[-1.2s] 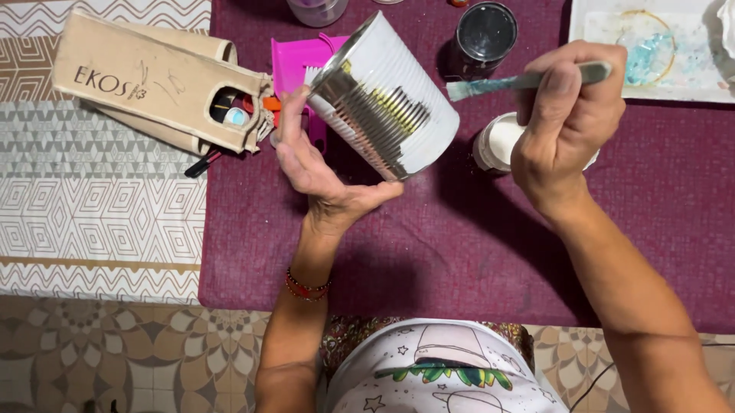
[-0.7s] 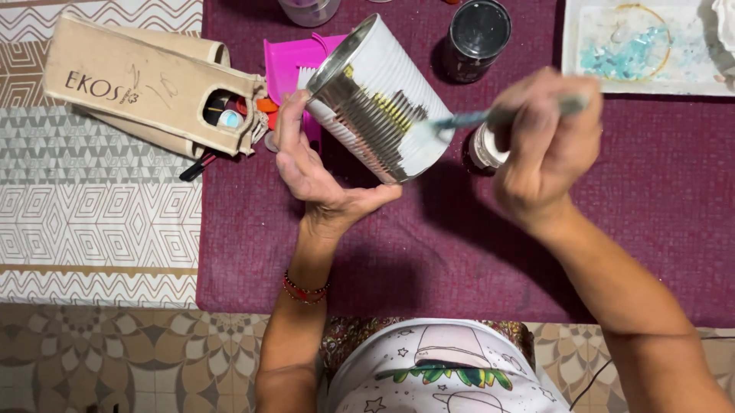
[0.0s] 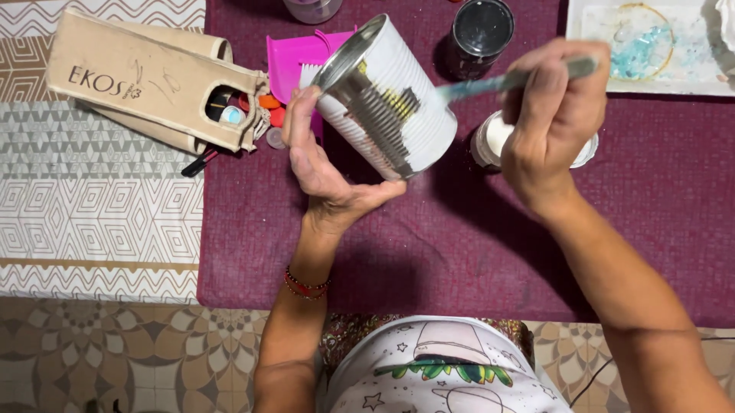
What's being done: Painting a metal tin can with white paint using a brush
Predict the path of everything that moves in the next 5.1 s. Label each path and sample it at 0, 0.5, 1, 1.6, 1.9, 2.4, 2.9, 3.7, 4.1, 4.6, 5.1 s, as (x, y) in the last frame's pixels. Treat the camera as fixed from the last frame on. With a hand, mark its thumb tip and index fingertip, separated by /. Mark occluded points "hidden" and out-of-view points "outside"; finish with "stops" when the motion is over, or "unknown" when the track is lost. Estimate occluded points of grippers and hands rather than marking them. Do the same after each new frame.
partly white-painted tin can: (386, 100) (390, 101) (387, 102) (390, 103) (393, 105) (393, 105) (396, 107) (396, 108) (392, 106) (393, 109) (398, 109)
paintbrush with teal-stained handle: (511, 80) (477, 139) (471, 139) (482, 122) (492, 103) (477, 143) (458, 158) (480, 122) (440, 168) (460, 136) (512, 84)
left hand: (409, 156)/(294, 157) (409, 159)/(298, 153) (406, 155)/(306, 153) (411, 161)/(309, 152) (415, 162)/(310, 153) (414, 164)/(315, 157) (417, 160)/(321, 143) (414, 165)/(336, 129) (424, 166)/(332, 151) (416, 161)/(357, 165) (413, 160)/(362, 171)
right hand: (556, 69)/(527, 75) (518, 139)/(500, 133) (503, 144)/(488, 139) (518, 125)/(500, 123) (534, 102)/(517, 108) (516, 146)/(502, 137) (497, 163)/(483, 150) (510, 135)/(497, 131) (472, 182)/(461, 168) (483, 156)/(478, 145) (536, 95)/(523, 88)

